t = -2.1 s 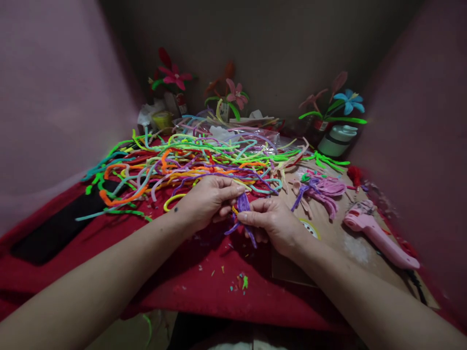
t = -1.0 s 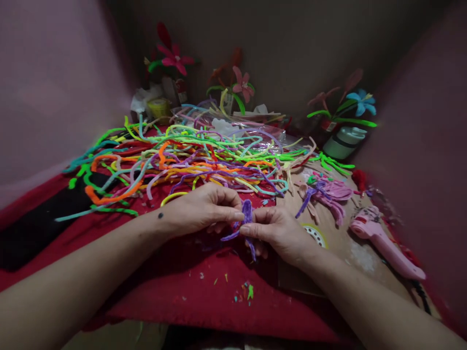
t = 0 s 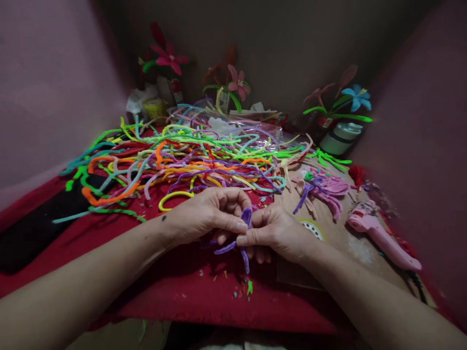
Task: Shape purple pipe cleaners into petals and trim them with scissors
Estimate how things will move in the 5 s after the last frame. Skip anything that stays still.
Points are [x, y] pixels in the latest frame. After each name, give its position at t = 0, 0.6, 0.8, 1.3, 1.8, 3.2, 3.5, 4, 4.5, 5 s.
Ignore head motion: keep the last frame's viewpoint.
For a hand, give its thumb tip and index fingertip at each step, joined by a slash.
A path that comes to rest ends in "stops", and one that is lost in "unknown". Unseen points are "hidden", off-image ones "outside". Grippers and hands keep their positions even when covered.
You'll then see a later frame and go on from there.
purple pipe cleaner petal: [246, 222] [242, 217] [243, 216] [245, 214] [251, 201] [251, 201] [254, 198] [254, 198] [255, 198] [258, 199]
left hand: [249, 230]/[251, 217] [251, 212]/[244, 212] [252, 211]/[248, 210] [252, 199]/[247, 198] [254, 192]/[242, 205] [242, 208]/[238, 213] [243, 208]/[241, 214] [240, 205]/[243, 210] [240, 202]/[242, 199] [250, 208]/[247, 213]
right hand: [234, 241]/[243, 249] [235, 229]/[243, 238] [235, 229]/[246, 237] [243, 217]/[249, 232] [247, 208]/[254, 218] [246, 207]/[246, 216] [249, 206]/[249, 209] [248, 204]/[247, 207] [249, 199]/[251, 205] [252, 200]/[253, 209]

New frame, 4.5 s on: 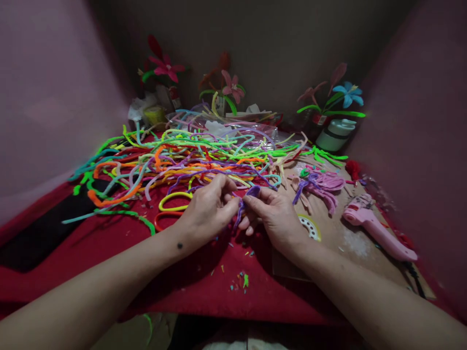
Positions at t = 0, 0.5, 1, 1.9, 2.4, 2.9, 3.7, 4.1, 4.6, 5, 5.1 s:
purple pipe cleaner petal: [248, 195] [251, 196] [256, 191] [261, 191] [270, 179] [261, 190] [253, 185] [252, 185] [243, 192] [239, 197] [237, 199]
left hand: [234, 199]/[236, 196] [244, 205]/[242, 210] [242, 197]/[236, 198] [251, 212]/[258, 218] [240, 202]/[234, 209] [251, 211]/[249, 219] [239, 195]/[235, 204] [240, 196]/[238, 203] [242, 196]/[242, 201] [238, 202]/[237, 206] [237, 206]/[240, 208]
right hand: [242, 196]/[244, 202] [244, 197]/[246, 206] [249, 191]/[252, 198] [247, 197]/[256, 199] [260, 182]/[270, 182] [248, 195]/[258, 199] [246, 196]/[247, 198] [248, 194]/[247, 206] [240, 207]/[246, 212] [238, 209]/[237, 213] [239, 210]/[235, 214]

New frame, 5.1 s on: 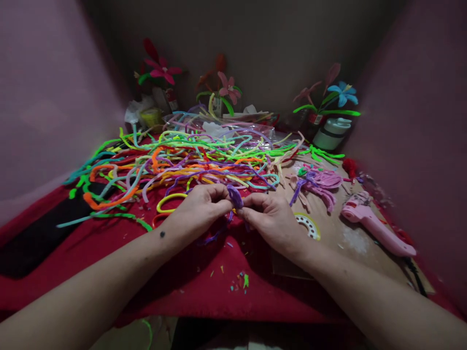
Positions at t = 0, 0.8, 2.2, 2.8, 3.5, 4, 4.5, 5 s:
purple pipe cleaner petal: [236, 198] [230, 200] [236, 202] [234, 205] stops
left hand: [235, 205]/[239, 208] [235, 208]/[238, 208] [237, 206]/[239, 203] [241, 203]/[238, 206] [236, 191]/[231, 203] [236, 195]/[234, 205] [241, 213]/[236, 217] [236, 206]/[224, 212]
right hand: [238, 210]/[234, 214] [243, 211]/[237, 215] [236, 213]/[239, 218] [233, 219]/[240, 230] [232, 218]/[243, 230] [235, 218]/[243, 228] stops

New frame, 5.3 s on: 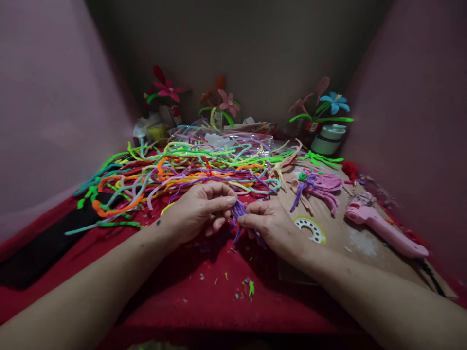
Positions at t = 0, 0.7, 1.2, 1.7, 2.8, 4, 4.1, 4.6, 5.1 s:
purple pipe cleaner petal: [239, 211] [236, 211] [234, 207] [236, 203] [235, 208] [241, 197] [242, 196] [239, 199] [226, 206]
left hand: [238, 200]/[234, 204] [240, 203]/[231, 216] [241, 204]/[233, 211] [239, 224]/[243, 216] [240, 204]/[237, 216] [248, 192]/[241, 199] [248, 187]/[241, 196] [248, 195]/[242, 208] [224, 170]/[220, 186]
right hand: [240, 221]/[247, 231] [234, 223]/[244, 232] [236, 212]/[235, 223] [235, 212]/[240, 221] [234, 216]/[239, 226] [240, 204]/[241, 212] [247, 194]/[239, 208] [238, 207]/[239, 214] [226, 209]/[236, 219]

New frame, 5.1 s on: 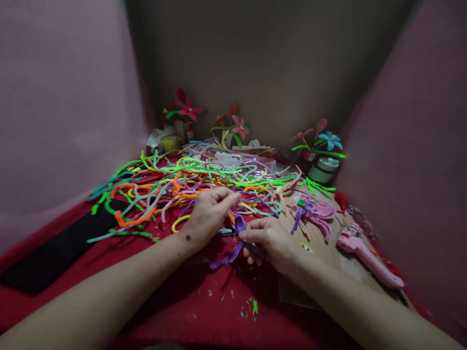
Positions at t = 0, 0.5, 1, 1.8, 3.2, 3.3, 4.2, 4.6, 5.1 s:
purple pipe cleaner petal: [240, 227] [260, 212] [263, 212] [264, 218] [266, 217] [266, 218] [269, 217] [270, 217] [267, 211]
left hand: [241, 195]/[236, 208] [258, 219]/[251, 224] [258, 224]/[258, 223] [254, 228]/[257, 236] [251, 209]/[251, 222] [250, 210]/[249, 227] [249, 230]/[249, 236] [258, 226]/[257, 240] [260, 227]/[251, 241]
right hand: [241, 230]/[248, 240] [255, 216]/[256, 221] [256, 217]/[255, 220] [257, 225]/[261, 232] [258, 224]/[263, 229] [258, 225]/[261, 229] [257, 221]/[264, 232] [259, 219]/[262, 232] [261, 216]/[264, 227]

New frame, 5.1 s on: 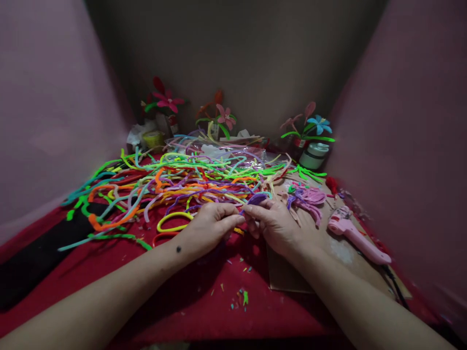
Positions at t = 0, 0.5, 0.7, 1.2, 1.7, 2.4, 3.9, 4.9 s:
purple pipe cleaner petal: [255, 201] [253, 203] [258, 199] [285, 179] [290, 197] [290, 197] [290, 197] hidden
kinked purple pipe cleaner: [218, 250] [218, 250] [218, 250] [218, 250] [218, 250] [218, 250] [214, 194] [250, 195]
left hand: [245, 218]/[236, 234] [251, 222]/[243, 235] [247, 215]/[238, 227] [286, 195]/[278, 204] [246, 186]/[243, 193] [205, 206]/[206, 209] [195, 171]/[196, 173] [238, 208]/[230, 220]
right hand: [246, 207]/[250, 218] [243, 209]/[246, 213] [247, 201]/[250, 213] [226, 256]/[255, 261] [250, 208]/[264, 231] [238, 225]/[230, 224] [229, 237]/[216, 228] [276, 180]/[266, 184]

